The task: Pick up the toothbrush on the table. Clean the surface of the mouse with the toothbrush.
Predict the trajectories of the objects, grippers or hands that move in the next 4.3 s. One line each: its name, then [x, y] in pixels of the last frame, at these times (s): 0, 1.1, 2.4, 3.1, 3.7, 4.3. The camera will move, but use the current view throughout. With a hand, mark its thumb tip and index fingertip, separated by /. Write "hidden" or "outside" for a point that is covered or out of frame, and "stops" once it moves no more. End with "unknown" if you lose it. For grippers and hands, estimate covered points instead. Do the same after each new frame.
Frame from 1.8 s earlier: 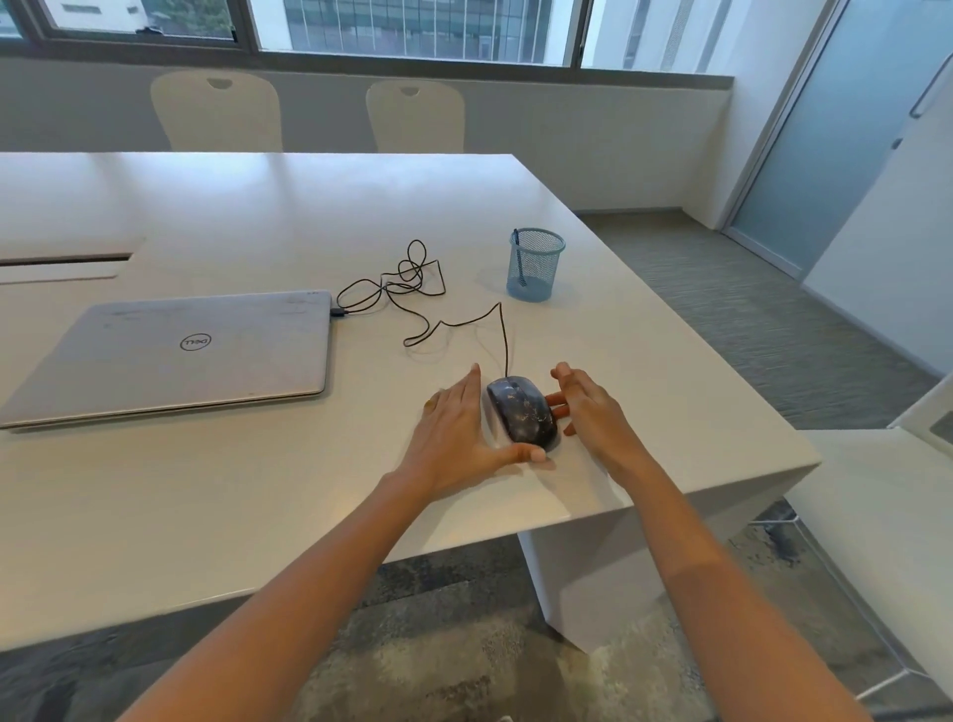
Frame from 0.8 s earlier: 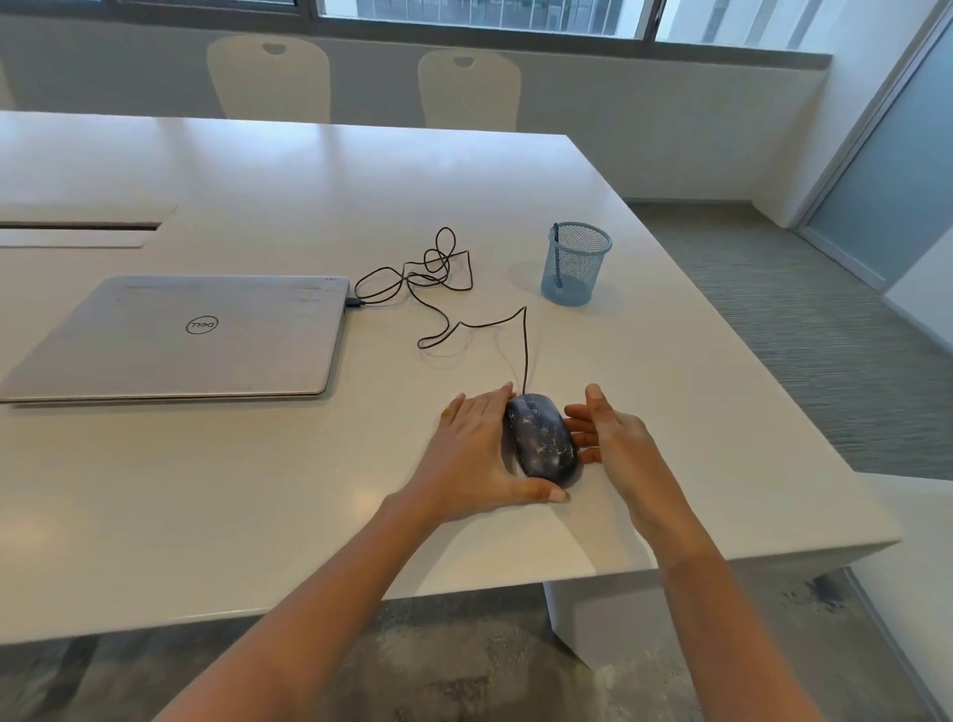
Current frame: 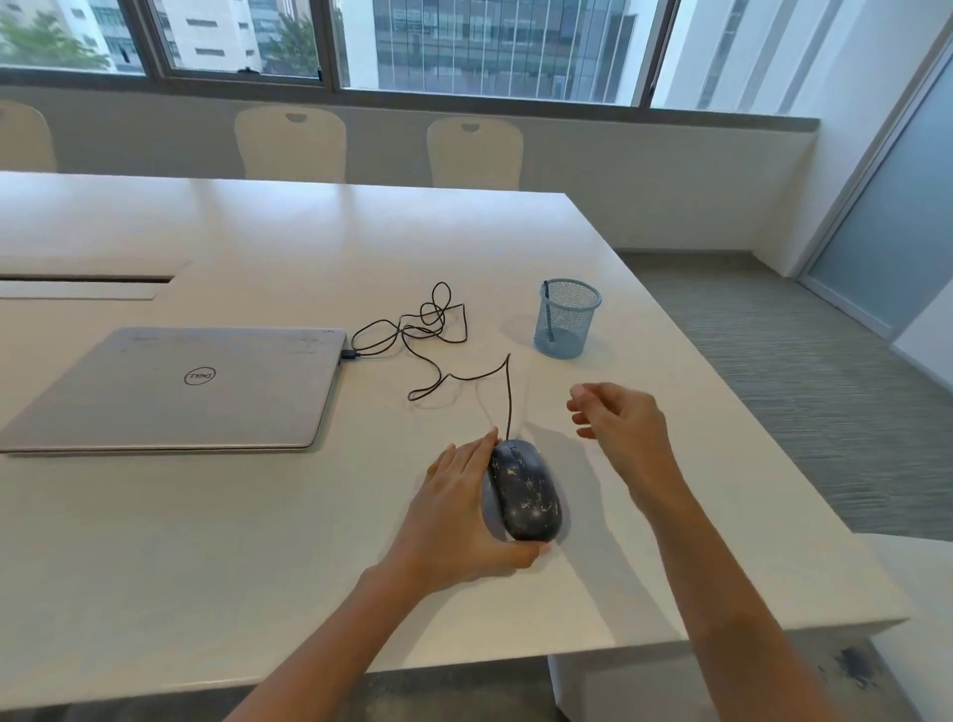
black wired computer mouse: [524, 488] [511, 474] [534, 577] outside outside outside
blue toothbrush with white bristles: [548, 311] hidden [682, 401] outside outside outside
left hand: [548, 546]/[499, 429] [542, 531]/[480, 418] [560, 670]/[500, 482] outside/[523, 647] outside outside
right hand: [576, 376]/[569, 384] [557, 278]/[558, 293] [741, 395]/[720, 390] outside outside outside

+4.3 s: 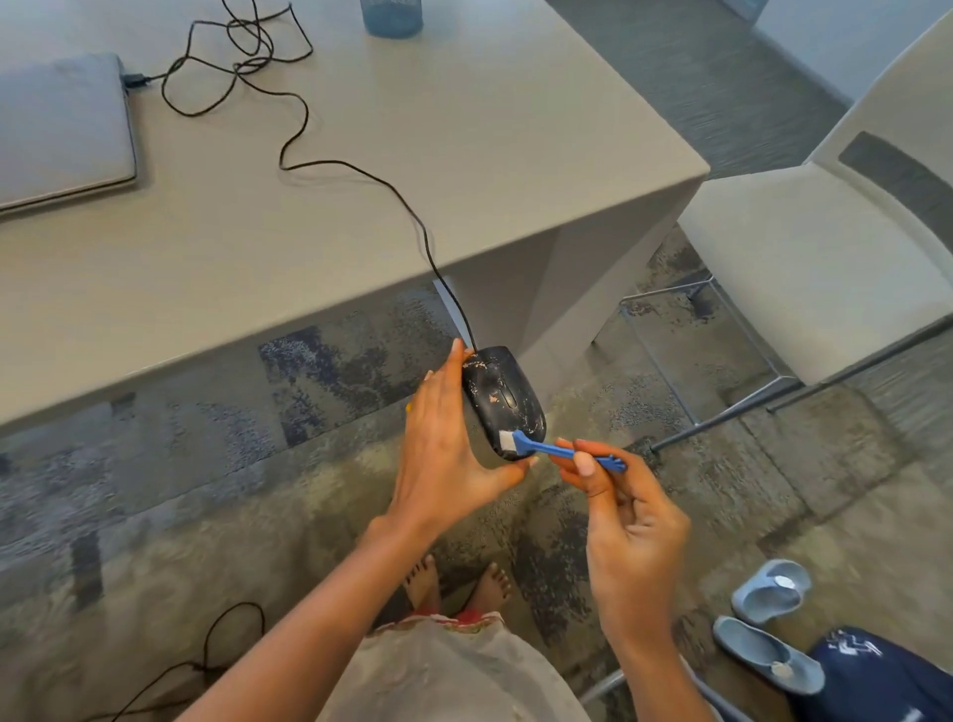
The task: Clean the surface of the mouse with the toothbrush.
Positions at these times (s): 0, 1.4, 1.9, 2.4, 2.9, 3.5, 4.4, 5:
black wired computer mouse: [503, 400] [494, 388] [496, 387] [495, 385] [494, 387] [485, 390] [493, 393] [495, 389]
blue toothbrush with white bristles: [563, 453] [518, 329] [532, 329] [516, 348] [488, 319] [475, 334] [482, 339] [495, 329]
left hand: [539, 461]/[454, 339] [527, 441]/[452, 330] [529, 438]/[454, 330] [530, 437]/[452, 328] [531, 438]/[439, 321] [531, 436]/[432, 319] [532, 447]/[438, 321] [532, 443]/[444, 321]
right hand: [589, 462]/[580, 441] [530, 337]/[517, 318] [542, 318]/[528, 307] [528, 344]/[514, 336] [497, 319]/[487, 313] [486, 335]/[476, 331] [494, 337]/[482, 333] [511, 324]/[497, 320]

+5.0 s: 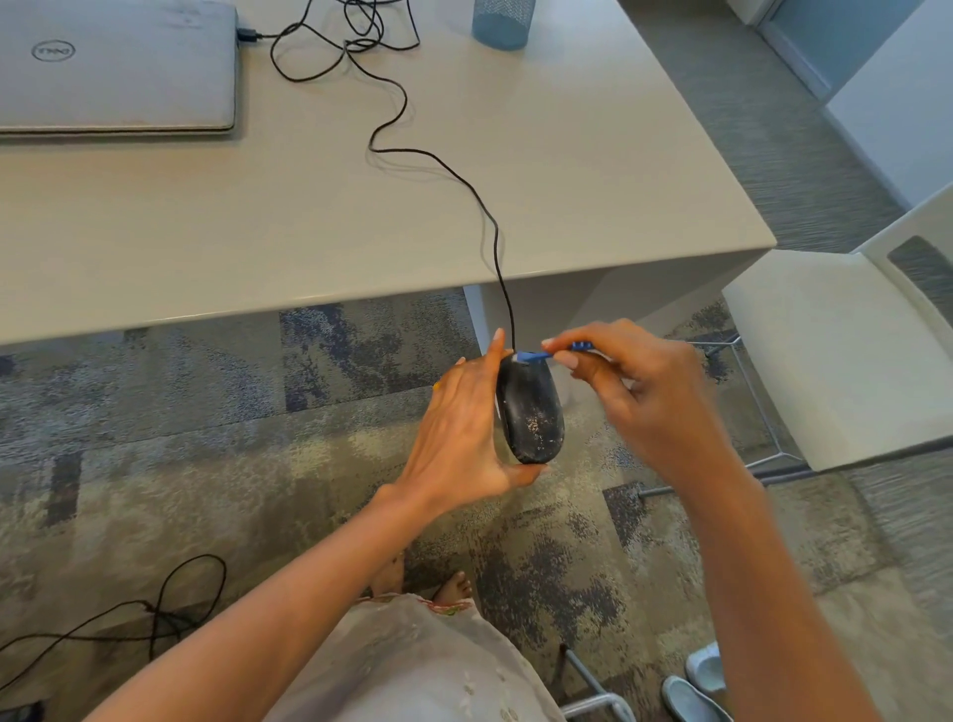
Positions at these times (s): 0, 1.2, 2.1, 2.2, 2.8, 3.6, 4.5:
black wired computer mouse: [529, 408] [525, 402] [530, 400] [526, 396] [531, 390] [530, 384] [513, 378]
blue toothbrush with white bristles: [551, 353] [549, 403] [573, 337] [562, 350] [595, 338] [585, 375] [535, 445]
left hand: [553, 468]/[495, 331] [549, 463]/[495, 328] [549, 462]/[497, 323] [546, 459]/[494, 320] [551, 451]/[503, 314] [548, 444]/[503, 310] [534, 442]/[484, 310]
right hand: [568, 352]/[554, 344] [563, 405]/[548, 393] [588, 346]/[575, 331] [580, 356]/[565, 343] [612, 346]/[602, 325] [606, 395]/[595, 371] [558, 458]/[541, 434]

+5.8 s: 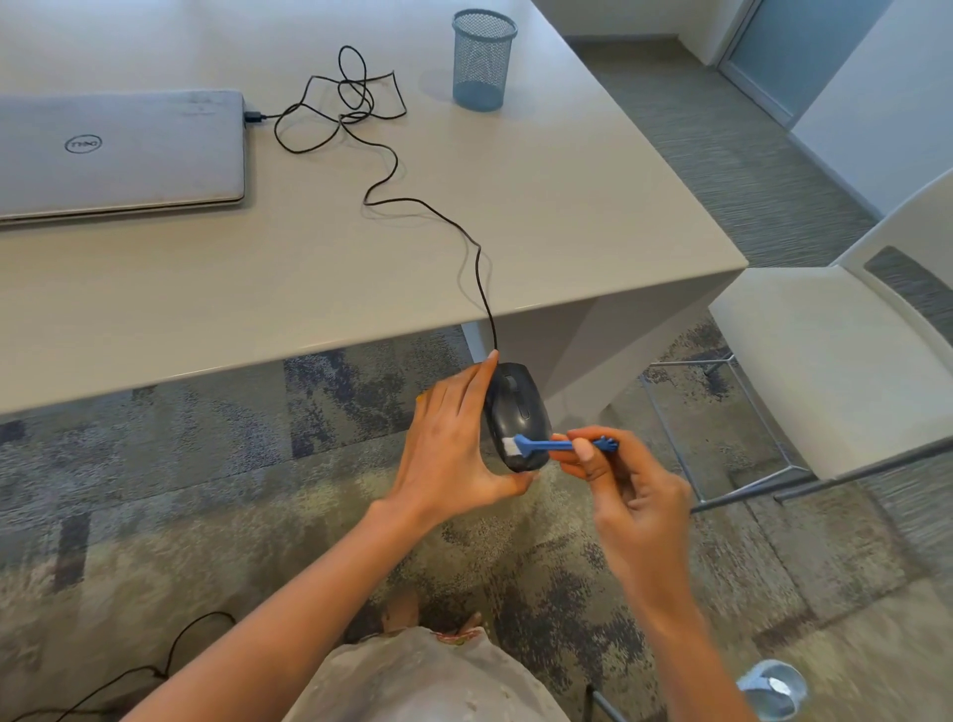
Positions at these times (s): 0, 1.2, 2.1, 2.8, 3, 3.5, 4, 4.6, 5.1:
blue toothbrush with white bristles: [560, 445] [551, 475] [590, 431] [535, 458] [526, 445] [535, 432] [529, 433] [542, 463] [510, 379]
left hand: [539, 473]/[489, 352] [536, 480]/[488, 359] [529, 482]/[480, 357] [530, 477]/[479, 355] [529, 475]/[479, 356] [531, 481]/[474, 354] [533, 487]/[470, 351] [527, 481]/[463, 349] [530, 475]/[474, 343]
right hand: [583, 440]/[570, 430] [567, 474]/[553, 469] [593, 450]/[583, 430] [552, 470]/[539, 452] [549, 463]/[535, 442] [552, 421]/[541, 415] [545, 433]/[535, 424] [548, 459]/[542, 462] [529, 396]/[510, 383]

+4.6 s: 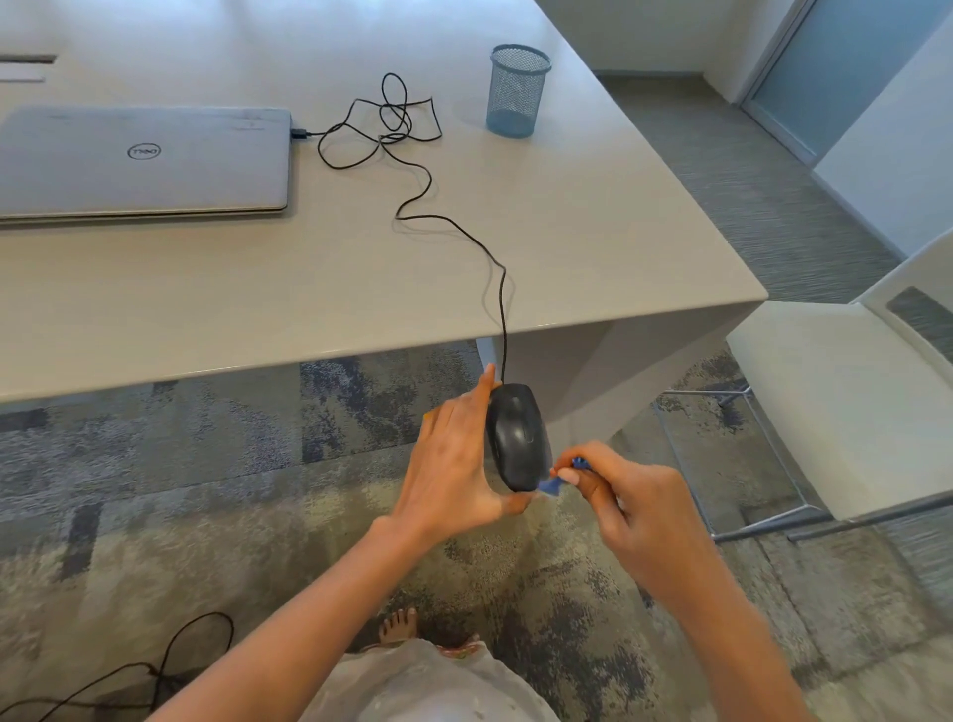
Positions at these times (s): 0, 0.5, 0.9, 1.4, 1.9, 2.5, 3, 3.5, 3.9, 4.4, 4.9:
black wired computer mouse: [518, 436] [528, 436] [521, 436] [528, 434] [525, 440] [534, 447] [535, 452] [540, 460] [531, 463] [522, 452] [521, 438]
blue toothbrush with white bristles: [558, 476] [531, 392] [538, 431] [545, 491] [613, 464] [635, 440] [621, 419] [604, 408] [611, 398] [599, 420] [625, 447]
left hand: [542, 495]/[486, 362] [545, 490]/[497, 356] [544, 494]/[493, 364] [549, 495]/[502, 370] [543, 499]/[503, 373] [551, 508]/[511, 381] [553, 514]/[512, 388] [552, 526]/[519, 395] [545, 528]/[514, 397] [540, 518]/[501, 387] [541, 502]/[499, 376]
right hand: [564, 473]/[559, 476] [549, 410]/[532, 396] [555, 430]/[542, 423] [566, 494]/[552, 485] [628, 462]/[616, 456] [654, 429]/[641, 422] [658, 403]/[644, 409] [649, 384]/[637, 390] [639, 376]/[626, 379] [638, 403]/[627, 405] [662, 429]/[648, 431]

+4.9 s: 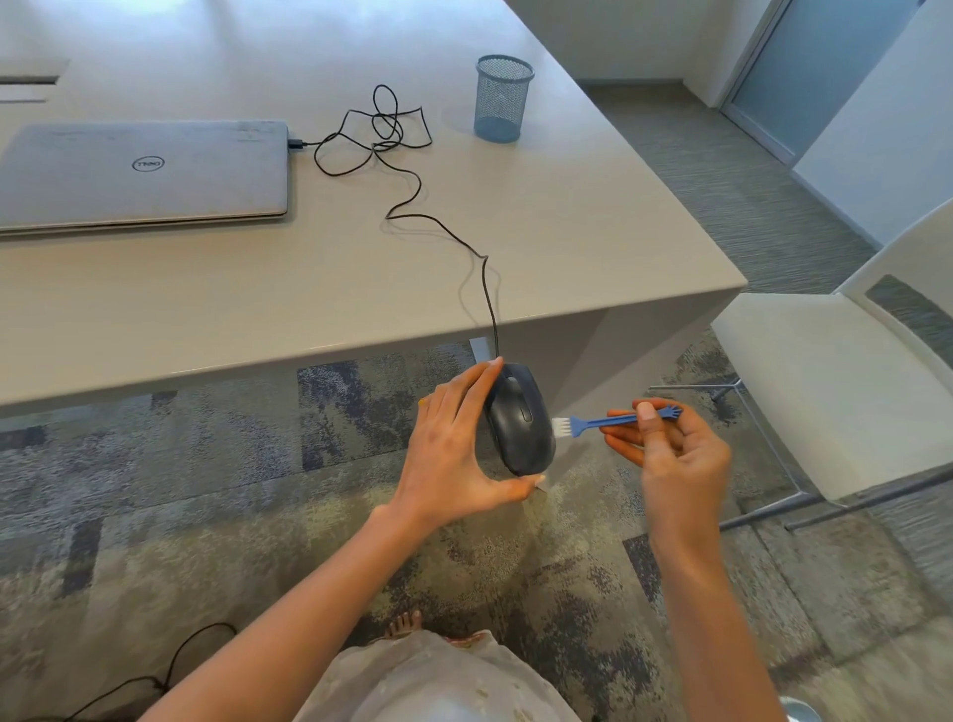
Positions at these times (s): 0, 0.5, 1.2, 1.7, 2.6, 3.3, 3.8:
black wired computer mouse: [518, 418] [521, 409] [527, 404] [521, 399] [516, 391] [522, 396] [528, 399]
blue toothbrush with white bristles: [615, 421] [636, 410] [641, 398] [613, 414] [527, 425] [633, 415] [579, 433]
left hand: [539, 478]/[495, 362] [546, 462]/[488, 360] [549, 460]/[499, 355] [545, 453]/[498, 349] [539, 442]/[489, 344] [544, 452]/[497, 344] [548, 457]/[499, 345]
right hand: [649, 403]/[636, 405] [672, 393]/[656, 394] [668, 387]/[655, 388] [631, 407]/[623, 420] [541, 450]/[523, 429] [654, 411]/[632, 404] [581, 415]/[563, 425]

